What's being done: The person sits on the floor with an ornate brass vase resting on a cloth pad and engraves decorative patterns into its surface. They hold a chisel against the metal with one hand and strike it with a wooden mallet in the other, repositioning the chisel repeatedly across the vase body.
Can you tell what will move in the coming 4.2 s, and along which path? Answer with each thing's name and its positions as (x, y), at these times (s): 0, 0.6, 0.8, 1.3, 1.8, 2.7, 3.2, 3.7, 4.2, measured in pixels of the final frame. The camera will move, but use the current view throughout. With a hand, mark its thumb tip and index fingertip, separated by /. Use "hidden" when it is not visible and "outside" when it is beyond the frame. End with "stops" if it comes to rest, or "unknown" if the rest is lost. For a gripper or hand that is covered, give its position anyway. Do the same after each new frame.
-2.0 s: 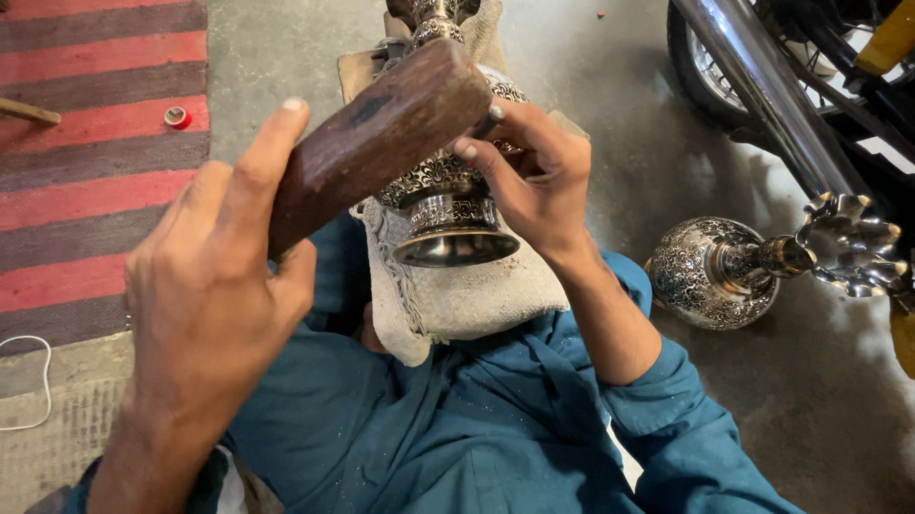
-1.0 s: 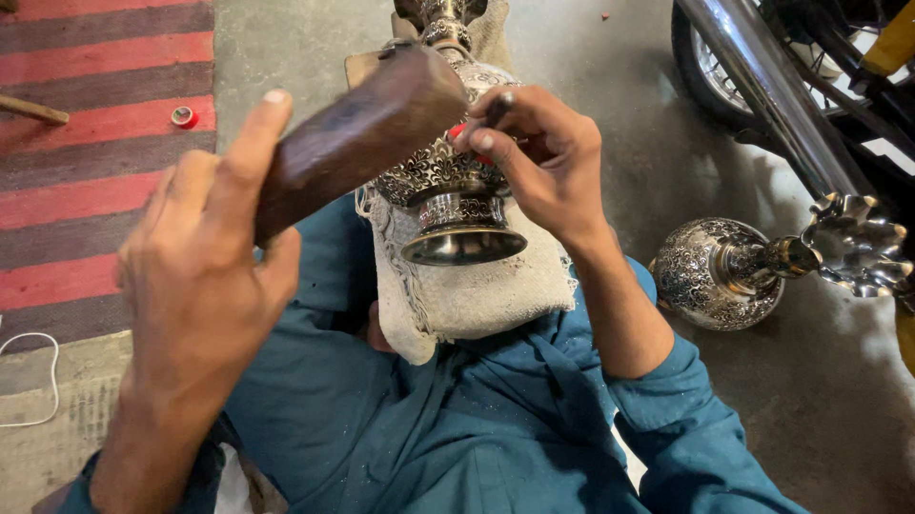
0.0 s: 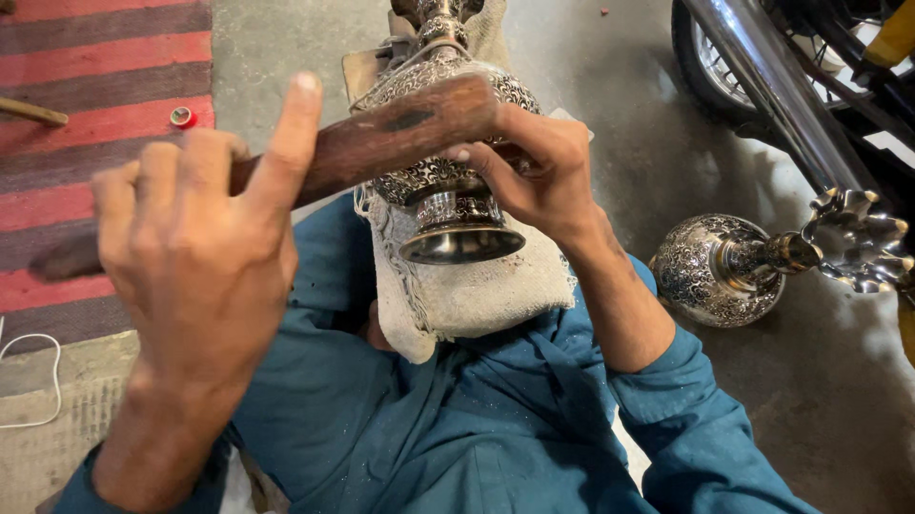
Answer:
dark wooden mallet: (315, 163) (314, 151) (317, 144) (324, 120) (302, 131) (284, 155) (302, 129) (294, 138) (272, 129)
metal chisel with red tape: (471, 125) (476, 119) (473, 121) (473, 120) (456, 130) (458, 115) (458, 112) stops
left hand: (275, 187)/(298, 85) (296, 217)/(275, 80) (288, 206)/(280, 68) (271, 148)/(302, 53) (258, 141)/(285, 37) (285, 219)/(242, 113) (267, 188)/(262, 54) (240, 140)/(270, 44) (231, 169)/(248, 52)
right hand: (460, 145)/(463, 133) (466, 131)/(467, 107) (462, 134)/(466, 107) (459, 137)/(466, 114) (457, 135)/(460, 115) (451, 129)/(451, 103) (447, 134)/(452, 113) (447, 130)/(446, 103) (454, 126)/(449, 90)

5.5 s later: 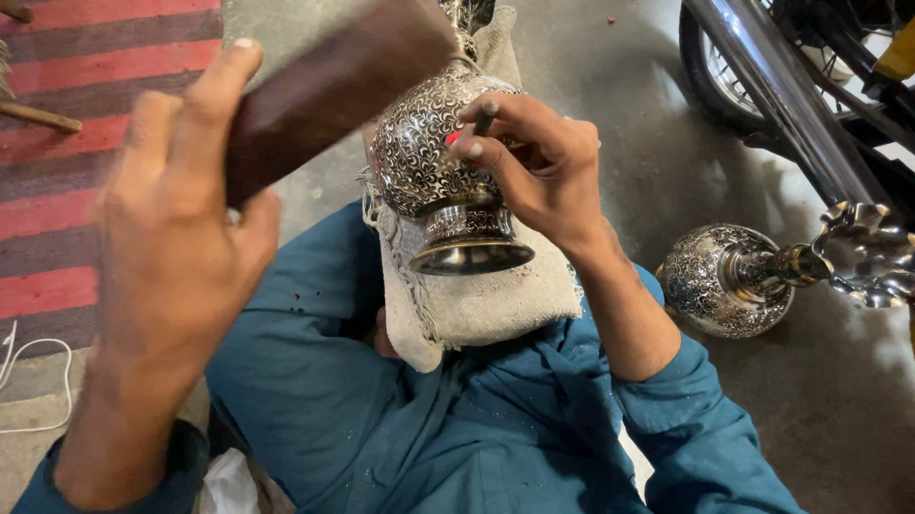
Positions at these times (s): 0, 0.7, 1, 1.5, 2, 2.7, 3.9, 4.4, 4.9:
dark wooden mallet: (283, 128) (295, 132) (296, 102) (290, 182) (323, 295) (361, 195) (343, 187) (330, 189) (332, 182)
metal chisel with red tape: (478, 123) (473, 127) (473, 126) (545, 95) (490, 146) stops
left hand: (252, 178)/(245, 53) (271, 168)/(278, 39) (281, 187)/(280, 65) (279, 247)/(255, 155) (368, 323)/(318, 279) (320, 254)/(333, 161) (306, 208)/(295, 130) (306, 217)/(287, 134) (323, 235)/(284, 144)
right hand: (466, 138)/(466, 108) (462, 143)/(463, 114) (461, 140)/(465, 109) (532, 109)/(531, 86) (483, 162)/(477, 136) (488, 160)/(483, 141) (483, 159)/(475, 138) stops

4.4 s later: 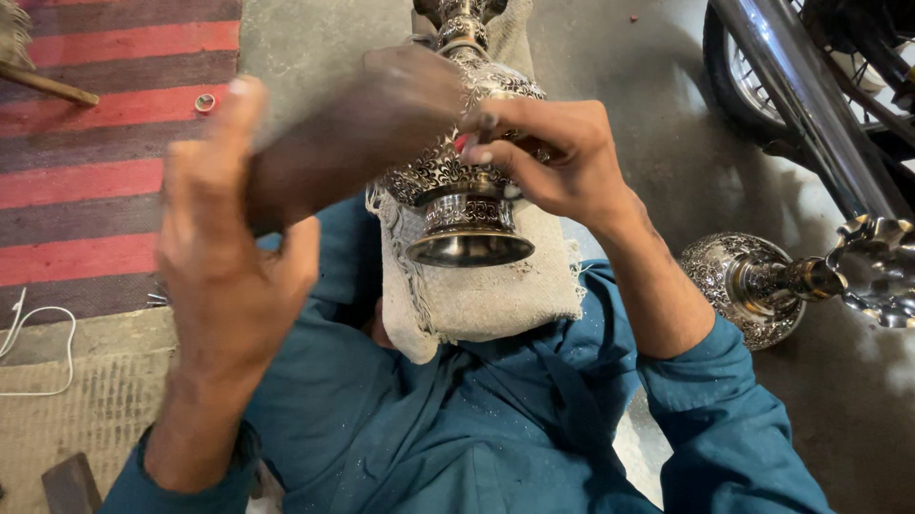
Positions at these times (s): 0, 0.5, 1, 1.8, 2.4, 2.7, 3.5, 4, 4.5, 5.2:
dark wooden mallet: (312, 168) (315, 162) (332, 164) (317, 149) (312, 176) (321, 155) (348, 291) (341, 278) (370, 234) (362, 215)
metal chisel with red tape: (478, 130) (479, 133) (477, 131) (475, 128) (489, 130) (484, 139) (521, 126) (489, 158) hidden hidden
left hand: (289, 197)/(263, 107) (307, 217)/(260, 118) (306, 200)/(282, 93) (270, 180)/(280, 89) (296, 236)/(272, 135) (289, 221)/(271, 93) (370, 328)/(332, 276) (353, 312)/(302, 251) (328, 257)/(330, 198) (309, 228)/(318, 165)
right hand: (477, 148)/(469, 123) (473, 150)/(470, 124) (474, 148)/(468, 122) (476, 147)/(464, 119) (480, 149)/(480, 124) (476, 150)/(478, 127) (520, 144)/(521, 115) (480, 172)/(477, 153) (488, 175)/(483, 159) (491, 171)/(487, 160)

